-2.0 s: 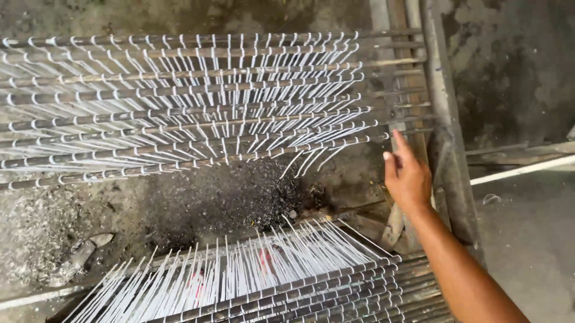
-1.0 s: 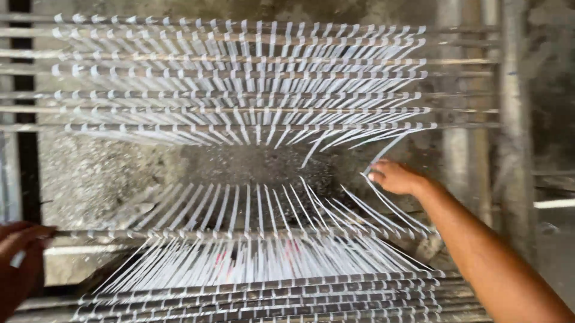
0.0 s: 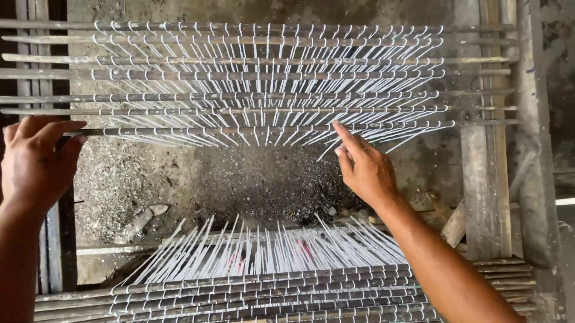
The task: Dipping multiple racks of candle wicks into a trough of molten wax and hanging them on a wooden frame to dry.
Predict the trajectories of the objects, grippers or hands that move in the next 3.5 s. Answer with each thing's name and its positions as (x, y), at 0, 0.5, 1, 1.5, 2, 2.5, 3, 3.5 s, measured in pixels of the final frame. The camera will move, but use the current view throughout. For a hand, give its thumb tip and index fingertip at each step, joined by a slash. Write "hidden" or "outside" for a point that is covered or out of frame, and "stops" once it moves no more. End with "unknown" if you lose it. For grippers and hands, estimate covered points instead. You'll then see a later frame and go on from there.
wooden rod with white wicks: (265, 129) (263, 183) hidden hidden hidden hidden hidden hidden
wooden rod with white wicks: (265, 110) (265, 110) (258, 184) hidden hidden hidden hidden hidden
wooden rod with white wicks: (261, 96) (261, 96) (261, 96) (261, 96) (259, 100) (219, 139) (216, 239) hidden
left hand: (82, 138)/(80, 124) (83, 183)/(87, 174) (89, 293)/(87, 272) (64, 154)/(53, 132) (64, 104)/(64, 94) (76, 146)/(78, 137) (86, 257)/(90, 233) (73, 107)/(57, 74)
right hand: (340, 152)/(338, 122) (395, 127)/(391, 103) (393, 189)/(390, 180) (375, 200)/(371, 182) (324, 148)/(331, 120) (224, 165)/(218, 158) (203, 178)/(181, 179) (381, 106)/(380, 102)

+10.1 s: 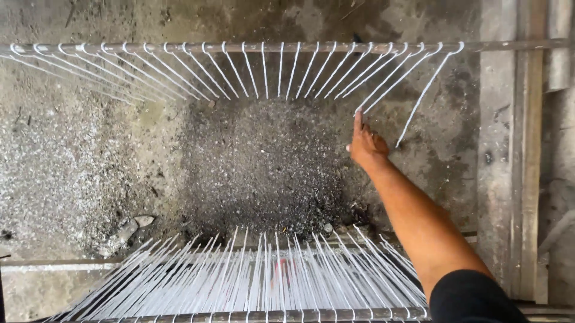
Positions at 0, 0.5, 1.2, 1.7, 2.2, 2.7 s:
bunch of wooden rods with wicks: (256, 318) (266, 318) (255, 178) (255, 197) (250, 138) (278, 122)
right hand: (348, 148)/(360, 110) (347, 223)/(355, 180) (343, 133)/(363, 92) (345, 158)/(365, 118) (339, 79)/(358, 39) (336, 33)/(323, 17)

